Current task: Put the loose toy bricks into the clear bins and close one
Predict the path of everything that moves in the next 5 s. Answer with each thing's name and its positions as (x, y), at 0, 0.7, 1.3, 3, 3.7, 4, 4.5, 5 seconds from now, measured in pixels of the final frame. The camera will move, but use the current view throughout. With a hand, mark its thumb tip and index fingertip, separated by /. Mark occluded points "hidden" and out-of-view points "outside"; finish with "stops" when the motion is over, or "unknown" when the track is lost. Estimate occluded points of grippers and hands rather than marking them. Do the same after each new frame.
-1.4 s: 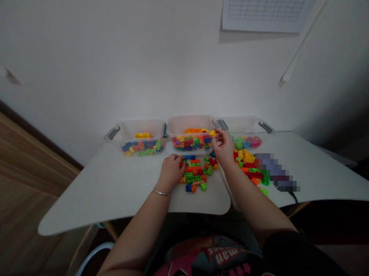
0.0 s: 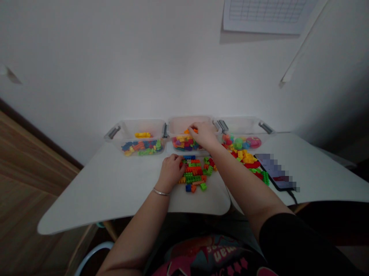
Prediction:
right hand: (190, 128)/(189, 131) (201, 162)/(197, 162) (201, 161)/(200, 157) (203, 158)/(200, 157) stops

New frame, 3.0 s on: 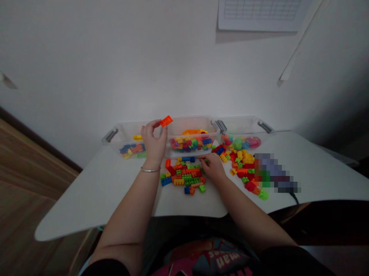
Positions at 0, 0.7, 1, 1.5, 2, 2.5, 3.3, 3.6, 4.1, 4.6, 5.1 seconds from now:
orange brick: (168, 164) (168, 164) (168, 164) (168, 162) (170, 163) (169, 161) (169, 128) (180, 125) hidden hidden hidden

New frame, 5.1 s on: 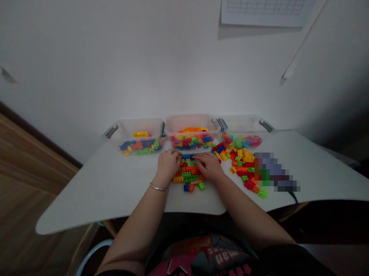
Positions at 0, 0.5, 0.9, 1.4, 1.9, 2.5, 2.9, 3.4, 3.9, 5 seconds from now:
small yellow brick: hidden hidden hidden hidden (175, 158) (176, 157) (173, 145) (174, 120) hidden hidden
left hand: (179, 156)/(181, 155) (183, 161)/(186, 158) (177, 159)/(180, 158) (175, 158)/(177, 157) (175, 159)/(174, 158) (177, 158)/(178, 154) (175, 146)/(174, 141) (177, 122)/(175, 117) (174, 123)/(173, 117) (180, 166)/(178, 156)
right hand: (197, 162)/(192, 158) (193, 169)/(188, 158) (193, 167)/(190, 158) (197, 163)/(194, 158) (197, 164)/(193, 159) (197, 164)/(193, 159) (196, 164)/(193, 159) (197, 164)/(193, 161) (197, 163)/(192, 161) (194, 164)/(190, 163)

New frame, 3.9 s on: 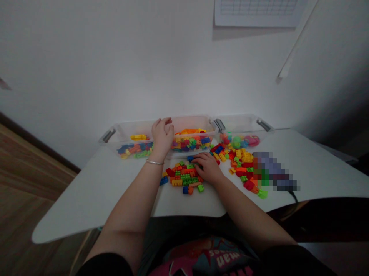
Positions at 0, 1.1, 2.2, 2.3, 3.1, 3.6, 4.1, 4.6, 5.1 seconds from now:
small blue brick: (186, 190) (186, 190) (187, 177) (186, 175) (185, 173) (169, 151) (176, 126) hidden hidden
bunch of mixed toy bricks: (184, 176) (185, 172) (185, 170) (186, 169) (185, 168) stops
left hand: (171, 126)/(171, 120) (179, 169)/(177, 158) (184, 175)/(184, 170) (185, 178)/(184, 171) (185, 176)/(185, 171) (171, 153)/(169, 148) (178, 131)/(182, 129) (185, 131)/(184, 128) (187, 162)/(191, 159)
right hand: (195, 165)/(191, 163) (192, 167)/(189, 165) (187, 181)/(186, 172) (188, 178)/(188, 169) (191, 176)/(188, 168) (190, 176)/(188, 168) (191, 176)/(188, 167) (191, 176)/(188, 167) (192, 180)/(190, 168)

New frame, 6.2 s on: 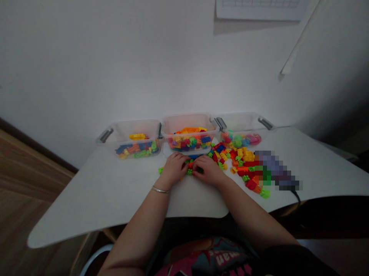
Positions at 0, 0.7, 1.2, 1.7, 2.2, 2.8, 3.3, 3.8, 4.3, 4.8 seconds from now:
small orange brick: hidden (198, 159) (204, 121) hidden hidden hidden hidden hidden hidden hidden
light orange brick: hidden hidden hidden hidden hidden hidden hidden hidden (202, 160) (212, 126)
long orange brick: hidden (193, 165) (193, 165) (193, 165) (193, 165) (195, 166) (193, 160) (194, 159) (192, 159) (189, 157)
right hand: (194, 171)/(194, 172) (197, 160)/(201, 161) (203, 121)/(207, 122) (201, 125)/(202, 125) (197, 160)/(195, 157) (194, 170)/(194, 164) (195, 164)/(193, 156) (195, 163)/(194, 157) (195, 162)/(195, 157) (205, 129)/(207, 123)

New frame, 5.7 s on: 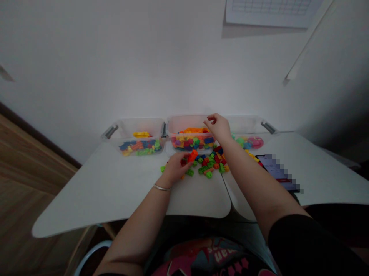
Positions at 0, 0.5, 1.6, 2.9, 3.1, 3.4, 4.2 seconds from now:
long orange brick: (193, 156) (192, 156) (201, 147) (190, 130) stops
right hand: (205, 121)/(207, 119) (199, 153)/(199, 148) (206, 150)/(208, 145) (203, 125)/(199, 122) (200, 149)/(197, 146) (196, 167)/(192, 162) (198, 165)/(195, 161)

